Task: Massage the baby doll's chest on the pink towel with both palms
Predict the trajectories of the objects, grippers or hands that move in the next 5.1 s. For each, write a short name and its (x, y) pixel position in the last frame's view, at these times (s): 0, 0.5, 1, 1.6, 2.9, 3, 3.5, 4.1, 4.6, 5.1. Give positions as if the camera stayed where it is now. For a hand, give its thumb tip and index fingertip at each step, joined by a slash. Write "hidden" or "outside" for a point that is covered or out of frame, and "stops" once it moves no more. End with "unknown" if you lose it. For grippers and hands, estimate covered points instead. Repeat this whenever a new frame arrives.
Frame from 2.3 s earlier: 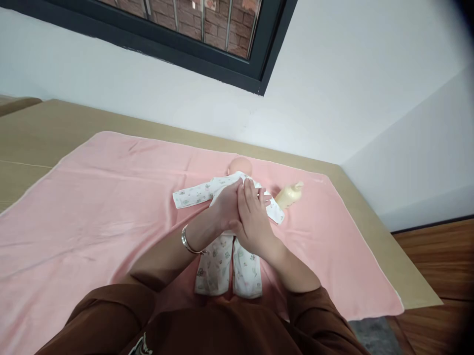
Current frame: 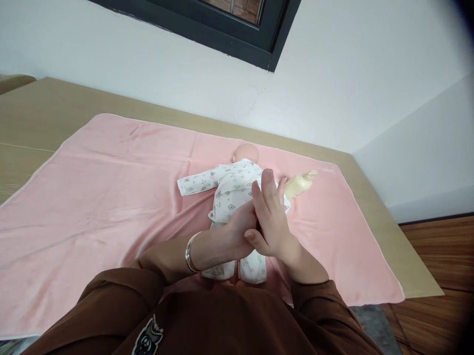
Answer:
left hand: (257, 190)/(283, 197) (257, 223)/(246, 193) (230, 155)/(250, 156) (233, 161)/(240, 165) (237, 166)/(239, 171) (237, 166)/(239, 170) (238, 170)/(239, 167) (242, 172)/(241, 172) (242, 172)/(246, 167) (241, 173)/(242, 166)
right hand: (238, 237)/(254, 187) (218, 279)/(227, 222) (230, 209)/(235, 174) (248, 179)/(245, 171) (241, 180)/(239, 172) (247, 178)/(242, 175) (251, 174)/(252, 169) (251, 176)/(246, 168) stops

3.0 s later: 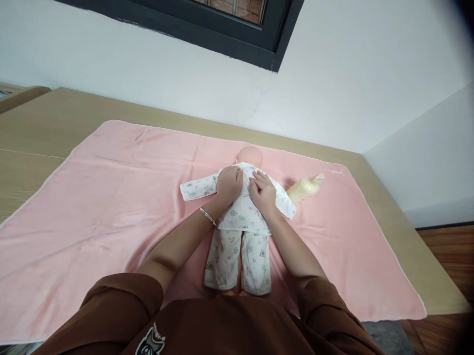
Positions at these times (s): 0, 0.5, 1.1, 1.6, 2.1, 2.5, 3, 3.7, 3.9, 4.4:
right hand: (250, 182)/(245, 179) (255, 178)/(255, 172) (255, 180)/(250, 171) (255, 180)/(251, 169) (254, 180)/(253, 169) (254, 180)/(254, 169) stops

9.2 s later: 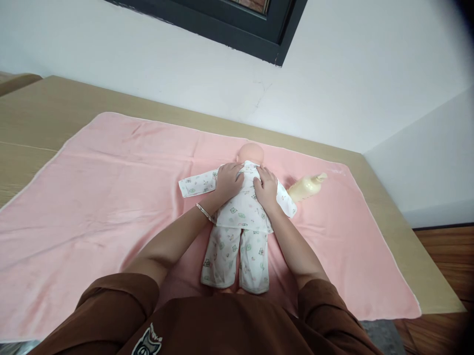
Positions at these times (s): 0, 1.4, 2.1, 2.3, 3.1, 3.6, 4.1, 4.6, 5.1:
left hand: (241, 174)/(245, 166) (239, 174)/(241, 171) (240, 169)/(238, 155) (238, 170)/(236, 155) (239, 167)/(242, 161) (253, 191)/(253, 186) (236, 225)/(240, 222) (235, 227)/(238, 228) (236, 228)/(238, 233)
right hand: (256, 178)/(255, 167) (261, 179)/(257, 174) (256, 177)/(257, 165) (252, 179)/(252, 165) (246, 183)/(243, 172) (252, 194)/(251, 179) (254, 228)/(249, 216) (255, 230)/(249, 226) (253, 230)/(249, 232)

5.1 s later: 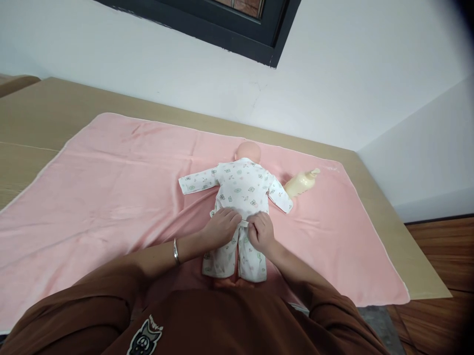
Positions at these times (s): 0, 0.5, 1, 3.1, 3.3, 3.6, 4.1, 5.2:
left hand: (235, 222)/(236, 227) (240, 225)/(235, 227) (277, 231)/(268, 238) unknown
right hand: (251, 224)/(247, 225) (246, 226)/(246, 227) (282, 225)/(274, 212) (236, 211)/(240, 176) (238, 189)/(240, 160) (253, 174)/(261, 156) (238, 186)/(237, 172) (239, 179)/(243, 166)

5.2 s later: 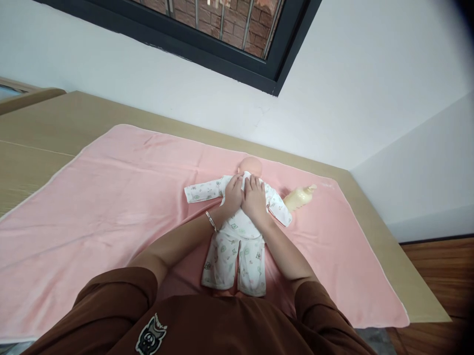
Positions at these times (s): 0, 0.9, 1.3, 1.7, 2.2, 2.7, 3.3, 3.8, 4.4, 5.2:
left hand: (241, 177)/(246, 175) (245, 184)/(247, 176) (246, 186)/(246, 178) stops
right hand: (243, 191)/(247, 179) (250, 191)/(253, 181) (252, 188)/(257, 179) (251, 189)/(254, 179) (250, 189)/(255, 179) (251, 189)/(256, 179) (251, 189)/(255, 179) stops

